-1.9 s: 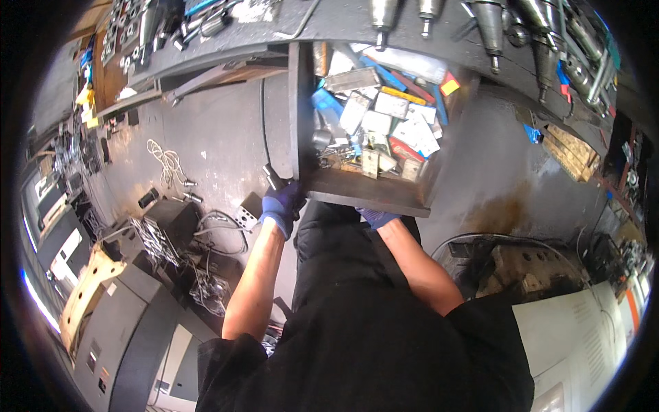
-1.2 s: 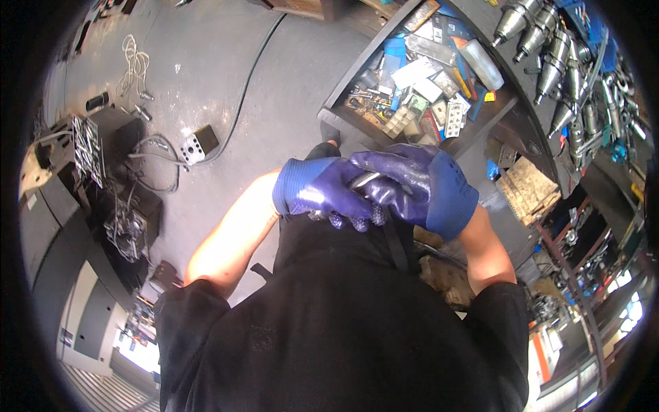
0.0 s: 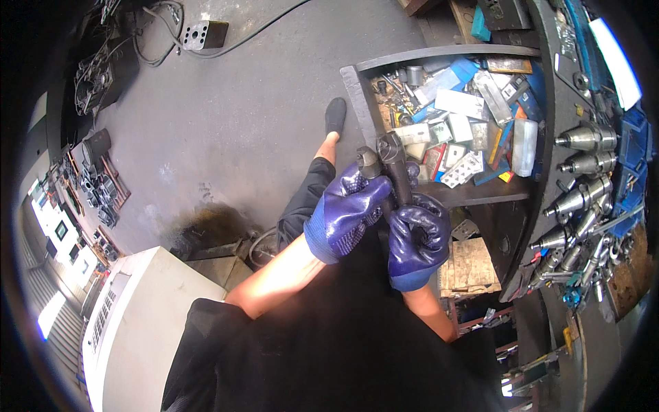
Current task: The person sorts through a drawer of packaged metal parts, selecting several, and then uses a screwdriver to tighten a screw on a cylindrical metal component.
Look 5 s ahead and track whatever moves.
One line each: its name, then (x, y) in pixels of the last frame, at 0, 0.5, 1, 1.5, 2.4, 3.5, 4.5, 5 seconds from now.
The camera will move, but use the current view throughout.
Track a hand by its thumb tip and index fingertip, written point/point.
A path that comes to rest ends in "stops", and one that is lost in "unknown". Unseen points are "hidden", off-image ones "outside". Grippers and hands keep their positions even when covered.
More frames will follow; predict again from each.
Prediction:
slim dark cylindrical cutter: (370, 167) (372, 161) (380, 165) (377, 166) (366, 158) (342, 159) (338, 156) (337, 152)
thick dark cylindrical cutter: (395, 165) (396, 158) (400, 161) (398, 168) (384, 164) (360, 163) (354, 162) (354, 156)
translucent white plastic box: (524, 147) (524, 147) (524, 147) (524, 147) (524, 147) (515, 147) (411, 114) (403, 116)
left hand: (384, 182)/(396, 162) (387, 175)/(394, 159) (391, 178)/(396, 165) (389, 178)/(394, 174) (381, 178)/(388, 159) (361, 178)/(365, 153) (359, 175)/(362, 152) (359, 169)/(362, 151)
right hand: (395, 218)/(406, 214) (386, 201)/(403, 180) (385, 208)/(391, 185) (382, 211)/(387, 196) (388, 202)/(396, 188) (501, 153)/(526, 147) (396, 136)/(429, 112) (459, 147)/(489, 138)

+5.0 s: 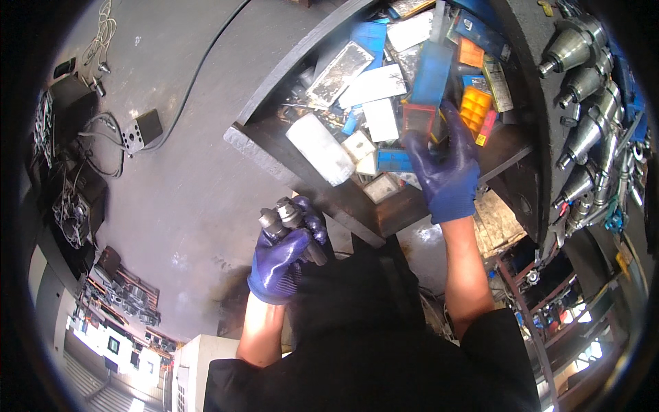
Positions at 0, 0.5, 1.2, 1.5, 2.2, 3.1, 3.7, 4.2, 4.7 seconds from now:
wooden drawer of insert cases: (391, 108) (391, 108) (393, 107) (388, 105) (383, 115) (372, 121) (381, 117) stops
translucent blue long case: (431, 74) (358, 69) (358, 69) (358, 69) (358, 69) (358, 69) (358, 69) (290, 179) (286, 176)
left hand: (302, 235)/(303, 204) (299, 233)/(297, 202) (296, 172)/(304, 162) (304, 178)/(305, 167) (291, 181)/(289, 165) (293, 179)/(292, 164) (289, 189)/(296, 178) (272, 191)/(287, 180) (273, 186)/(285, 179)
right hand: (416, 136)/(448, 104) (349, 173)/(352, 131) (455, 171)/(467, 161) (443, 174)/(454, 164) (410, 193)/(418, 187) (427, 185)/(440, 160) (339, 149)/(335, 116) (332, 194)/(312, 176) (327, 223)/(320, 195)

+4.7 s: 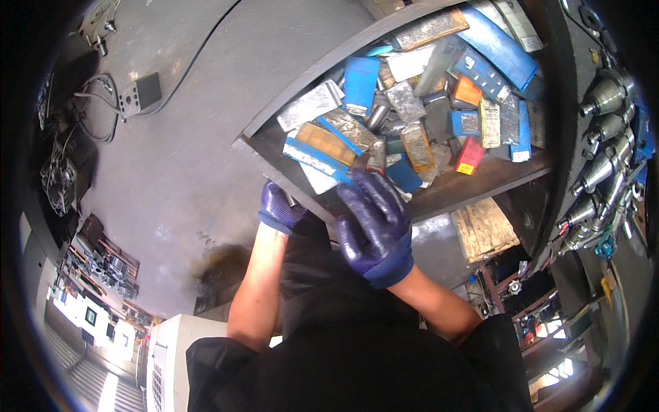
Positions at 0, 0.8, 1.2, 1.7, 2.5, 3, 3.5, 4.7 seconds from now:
wooden drawer of insert cases: (405, 113) (399, 119) (396, 117) (399, 113) (398, 116) (397, 120) stops
yellow-labelled insert case: (490, 123) (490, 123) (490, 123) hidden hidden (377, 192) (352, 197) (356, 200)
blue insert case with white label: (482, 75) (482, 75) (482, 75) (444, 90) (398, 117) stops
left hand: (281, 166)/(296, 160) (268, 175)/(288, 165) (278, 179)/(290, 169) (267, 172)/(287, 164) (270, 171)/(288, 163) (295, 178)/(301, 161) (271, 165)/(295, 155) (295, 177)/(305, 162)
right hand: (350, 214)/(350, 184) (487, 156)/(510, 133) (509, 132)/(526, 115) (418, 166)/(435, 137) (425, 144)/(448, 120) (383, 229)/(377, 219) (362, 246)/(351, 233) (378, 216)/(382, 195)

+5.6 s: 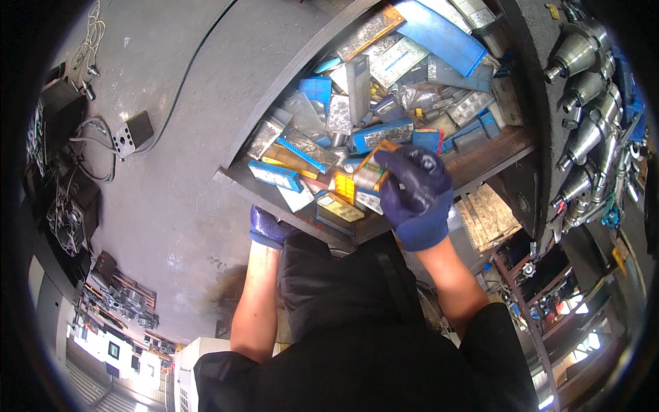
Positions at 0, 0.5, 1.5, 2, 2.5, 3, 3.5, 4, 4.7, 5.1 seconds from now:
amber insert case: (375, 167) (350, 169) (350, 169) (350, 169) (350, 169) hidden hidden hidden hidden hidden
large blue plastic box: (441, 37) (441, 37) (367, 135) (346, 147) stops
grimy clear insert case: hidden hidden (437, 51) (437, 51) (428, 75) (391, 154) (385, 162) stops
red-labelled insert case: hidden hidden hidden hidden hidden hidden hidden (481, 100) (404, 134) (404, 134)
left hand: (283, 196)/(289, 180) (277, 194)/(284, 180) (296, 199)/(291, 183) (292, 199)/(288, 183) (284, 195)/(288, 181) (298, 198)/(293, 180) (295, 198)/(292, 182) (292, 199)/(288, 187) (281, 197)/(283, 184) (283, 198)/(283, 184)
right hand: (395, 176)/(384, 156) (463, 94)/(493, 72) (392, 189)/(389, 167) (436, 110)/(456, 82) (427, 90)/(451, 56) (394, 178)/(402, 138) (467, 126)/(500, 104) (477, 105)/(492, 85) (484, 121)/(511, 95) (466, 106)/(488, 86)

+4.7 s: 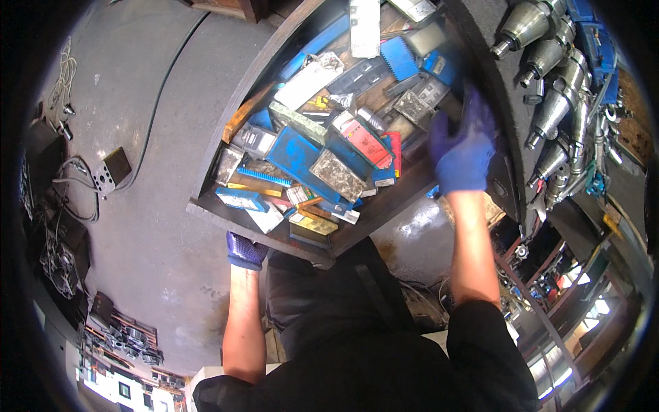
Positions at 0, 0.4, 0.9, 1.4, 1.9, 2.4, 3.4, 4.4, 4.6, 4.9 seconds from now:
wooden drawer of insert cases: (335, 126) (333, 128) (336, 127) (338, 127) (338, 121) (342, 124) (335, 126) (347, 122) stops
white-labelled clear case: (412, 7) (412, 7) (412, 7) (412, 7) (379, 36) (373, 83) hidden hidden hidden hidden
left hand: (257, 219)/(258, 205) (259, 219)/(258, 206) (265, 217)/(263, 205) (263, 218)/(262, 206) (237, 211)/(252, 198) (238, 211)/(252, 196) (255, 215)/(260, 201) (243, 215)/(257, 201) (241, 217)/(256, 201) (248, 213)/(257, 203)
right hand: (442, 112)/(466, 81) (422, 101)/(443, 77) (364, 156)/(375, 126) (399, 108)/(433, 72) (393, 65)/(395, 39) (395, 113)/(398, 91) (386, 116)/(380, 96) (298, 121)/(294, 69) (310, 133)/(302, 77) (328, 133)/(318, 87)

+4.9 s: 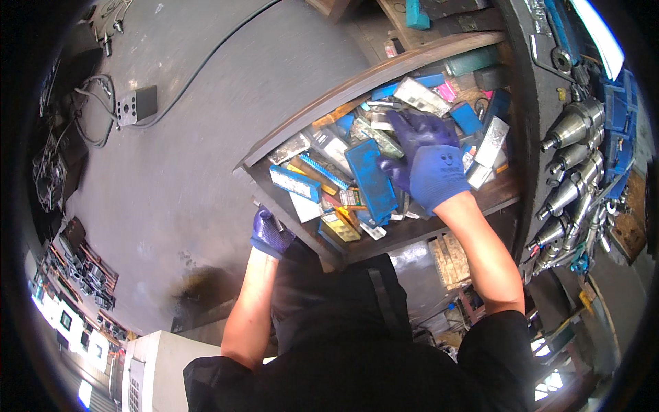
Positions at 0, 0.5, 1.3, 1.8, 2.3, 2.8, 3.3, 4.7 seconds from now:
large blue plastic box: (371, 180) (371, 180) (371, 180) (376, 182) (430, 146) (470, 123) (448, 108) (448, 108)
right hand: (390, 155)/(395, 114) (465, 135)/(471, 119) (464, 131)/(466, 102) (379, 183)/(388, 143) (424, 163)/(436, 114) (460, 146)/(482, 118) (371, 152)/(362, 123) (414, 167)/(405, 167)

